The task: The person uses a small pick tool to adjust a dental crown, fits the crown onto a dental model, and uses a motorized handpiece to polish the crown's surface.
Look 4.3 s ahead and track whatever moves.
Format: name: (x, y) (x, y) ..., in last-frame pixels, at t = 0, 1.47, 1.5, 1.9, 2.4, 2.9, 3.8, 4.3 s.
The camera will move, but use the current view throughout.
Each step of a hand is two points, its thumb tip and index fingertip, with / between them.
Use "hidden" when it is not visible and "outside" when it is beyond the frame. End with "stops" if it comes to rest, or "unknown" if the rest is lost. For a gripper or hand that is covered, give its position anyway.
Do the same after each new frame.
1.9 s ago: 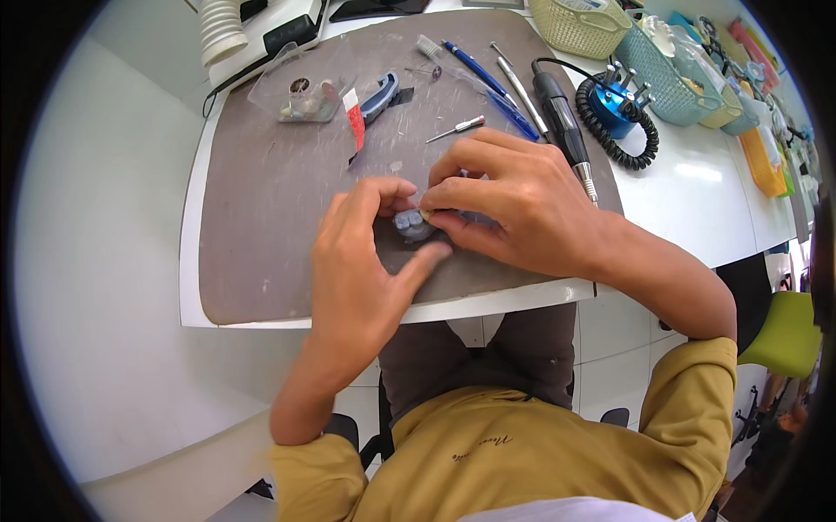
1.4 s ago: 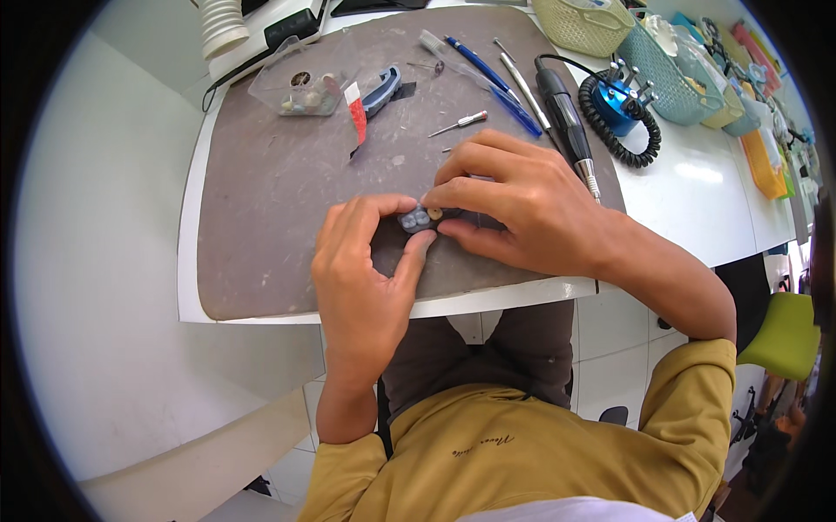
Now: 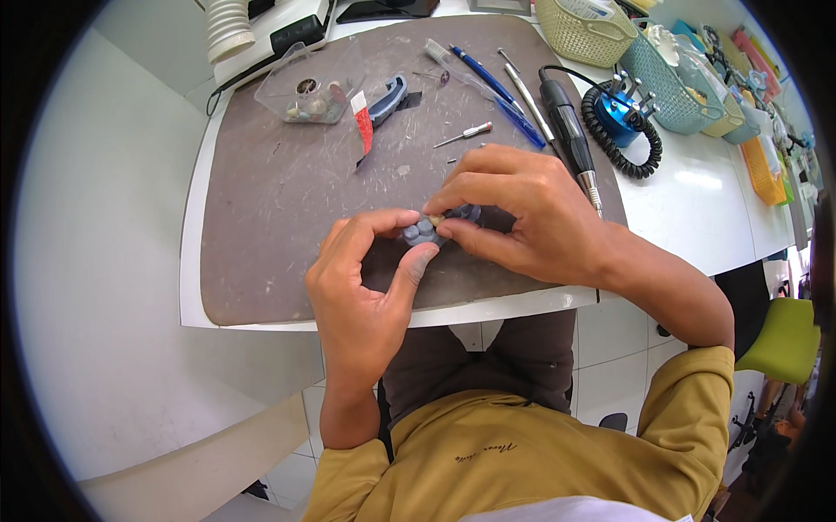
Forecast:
blue-grey dental arch model: (436, 227) (376, 219) (377, 216) (391, 182) stops
small ivory dental crown: (436, 221) hidden hidden (460, 173) (463, 185) (446, 217) (449, 219) (453, 215)
small metal implant abutment: hidden (404, 236) (404, 236) (400, 223) (442, 212) (435, 214) (441, 216) (445, 218)
left hand: (424, 243)/(405, 219) (355, 240)/(345, 217) (356, 237)/(344, 214) (390, 237)/(391, 225) (433, 213)/(427, 213) (430, 220)/(418, 216) (437, 230)/(429, 219) (436, 223)/(421, 214)
right hand: (453, 230)/(438, 205) (483, 180)/(465, 168) (483, 181)/(465, 170) (470, 170)/(451, 159) (475, 186)/(448, 177) (466, 217)/(447, 202) (466, 216)/(457, 209) (465, 214)/(453, 206)

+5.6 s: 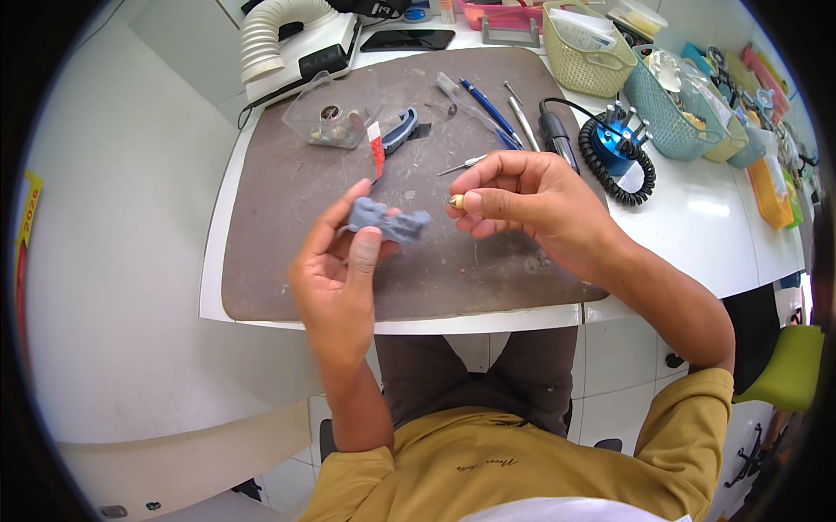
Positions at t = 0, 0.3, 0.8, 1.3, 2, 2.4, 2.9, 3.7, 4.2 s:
blue-grey dental arch model: (388, 222) (421, 237) (408, 227) (409, 227) (392, 234) (435, 250) (447, 248) (446, 252) (440, 252)
small ivory dental crown: (457, 202) (450, 220) (481, 156) (463, 194) (463, 204) hidden hidden hidden hidden
small metal implant abutment: (451, 201) (443, 222) hidden hidden hidden hidden hidden hidden hidden
small grey model insert: hidden hidden (499, 210) (498, 209) (497, 207) (442, 240) (439, 249) (432, 253) (427, 256)
left hand: (373, 220)/(367, 195) (400, 228)/(385, 193) (374, 242)/(371, 217) (377, 245)/(372, 222) (366, 253)/(348, 222) (430, 262)/(410, 223) (427, 264)/(409, 228) (428, 270)/(408, 234) (413, 272)/(391, 234)
right hand: (465, 199)/(455, 193) (459, 217)/(452, 211) (490, 150)/(476, 148) (473, 198)/(467, 187) (509, 210)/(512, 199) (463, 239)/(463, 227) (461, 252)/(457, 220) (456, 259)/(457, 236) (451, 268)/(438, 216)

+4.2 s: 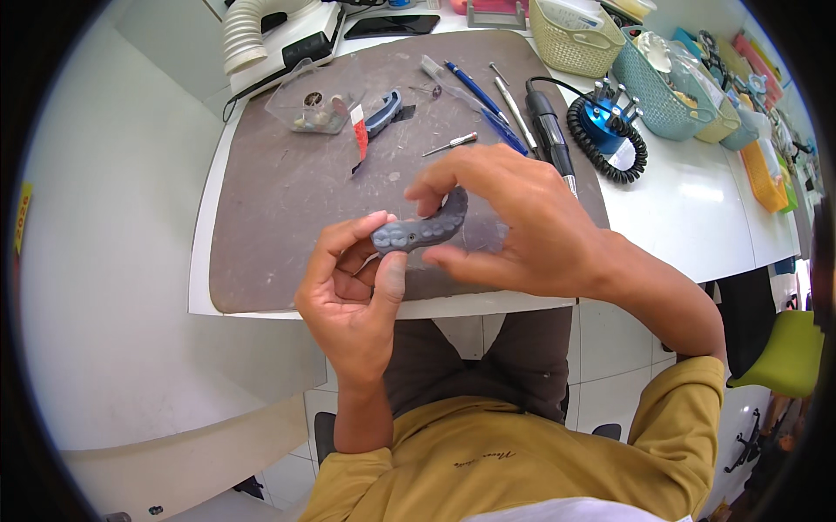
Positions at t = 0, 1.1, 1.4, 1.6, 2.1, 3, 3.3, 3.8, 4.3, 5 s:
blue-grey dental arch model: (425, 230) (394, 208) (412, 219) (417, 219) (421, 219) stops
small ivory dental crown: hidden (454, 178) (447, 188) (439, 200) (435, 208) stops
small grey model insert: (413, 236) (380, 200) hidden hidden hidden hidden hidden hidden hidden hidden
left hand: (399, 254)/(375, 215) (378, 218)/(349, 160) (393, 224)/(376, 166) (402, 230)/(384, 171) (413, 234)/(385, 171) (414, 238)/(386, 174) (414, 237)/(385, 174) (416, 236)/(384, 172) (420, 237)/(387, 175) (414, 229)/(385, 178)
right hand: (438, 247)/(423, 193) (461, 180)/(448, 171) (451, 190)/(433, 177) (447, 201)/(433, 190) (442, 206)/(443, 200) (437, 219)/(444, 209) (438, 217)/(444, 210) (435, 207)/(441, 218) (438, 210)/(439, 216) (440, 199)/(438, 213)

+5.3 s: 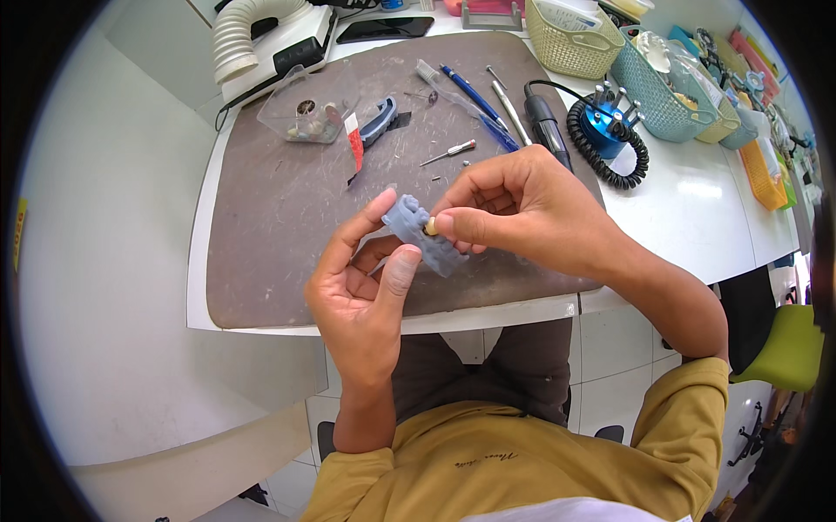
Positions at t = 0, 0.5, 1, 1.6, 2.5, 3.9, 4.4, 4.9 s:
left hand: (414, 245)/(382, 194) (419, 252)/(385, 197) (418, 251)/(380, 199) (421, 253)/(387, 198) (422, 254)/(383, 213) (420, 253)/(377, 204) stops
right hand: (437, 225)/(438, 229) (440, 230)/(441, 230) (440, 230)/(441, 230) (447, 233)/(442, 219) (442, 236)/(438, 217) (460, 238)/(441, 219) (450, 238)/(441, 221) (461, 250)/(452, 219)

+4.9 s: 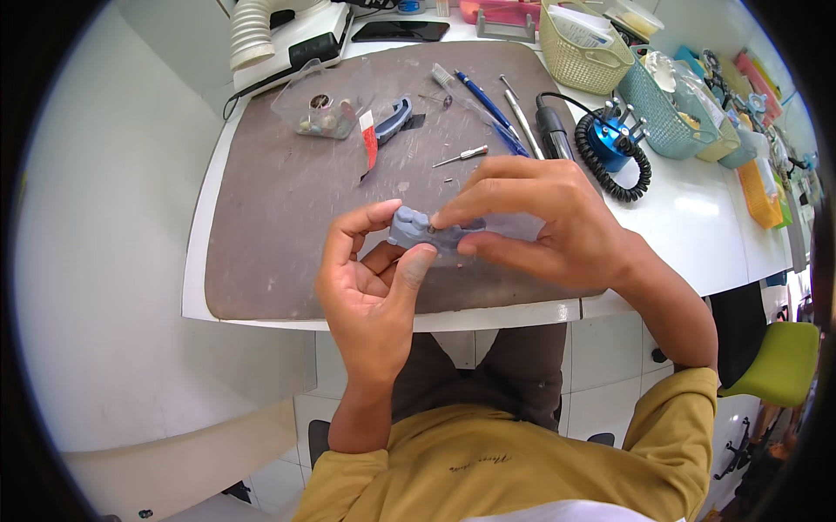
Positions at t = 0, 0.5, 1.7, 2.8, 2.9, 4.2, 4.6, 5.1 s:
blue-grey dental arch model: (430, 235) (436, 237) (409, 250) (413, 246) (413, 245) (390, 250) (391, 251) (402, 252)
small silver screwdriver pick with red end: (464, 155) (464, 155) (464, 155) (464, 155) (464, 155) (441, 222) (444, 226) (454, 232)
small metal implant abutment: hidden hidden hidden hidden hidden (393, 237) (394, 240) (408, 247)
tiny metal screw: (448, 180) (448, 180) hidden (423, 249) (424, 249) hidden hidden hidden
left hand: (428, 247)/(390, 202) (444, 256)/(417, 211) (393, 256)/(384, 198) (407, 261)/(391, 200) (405, 262)/(391, 199) (350, 237)/(376, 186) (352, 242)/(379, 186) (370, 249)/(388, 192)
right hand: (473, 248)/(466, 218) (466, 236)/(468, 222) (461, 174)/(469, 160) (437, 253)/(451, 229) (436, 252)/(452, 228) (473, 218)/(457, 201) (472, 225)/(455, 207) (464, 234)/(472, 214)

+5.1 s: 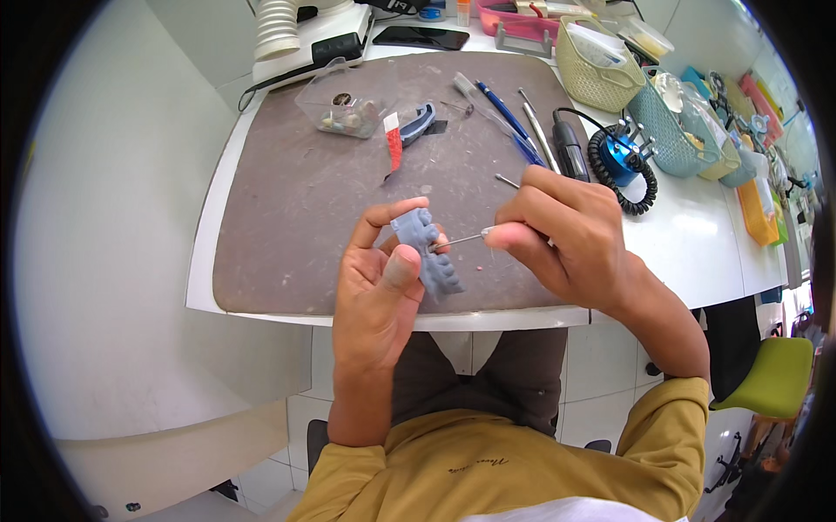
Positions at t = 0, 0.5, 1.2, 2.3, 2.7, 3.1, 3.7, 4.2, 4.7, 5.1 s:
blue-grey dental arch model: (426, 252) (419, 253) (418, 253) (401, 157) (441, 155) (473, 182) (491, 204) (488, 210) (477, 210) (472, 223)
small ivory dental crown: hidden hidden hidden (518, 199) (513, 197) (508, 195) (502, 193) (499, 203) (490, 213) (462, 218)
small silver screwdriver pick with red end: (477, 235) (476, 228) (475, 234) (500, 138) (480, 151) stops
left hand: (400, 246)/(411, 194) (391, 247)/(403, 196) (388, 246)/(406, 197) (387, 122)/(394, 107) (437, 134)/(430, 109) (463, 177)/(463, 143) (484, 213)/(476, 171) (482, 218)/(476, 177) (477, 230)/(471, 184) (454, 231)/(466, 192)
right hand: (485, 238)/(495, 219) (470, 241)/(492, 225) (470, 250)/(479, 226) (511, 147)/(505, 141) (522, 193)/(509, 174) (522, 176)/(518, 163) (510, 191)/(501, 189) (507, 201)/(504, 202) (504, 227)/(506, 203) (502, 129)/(507, 123)

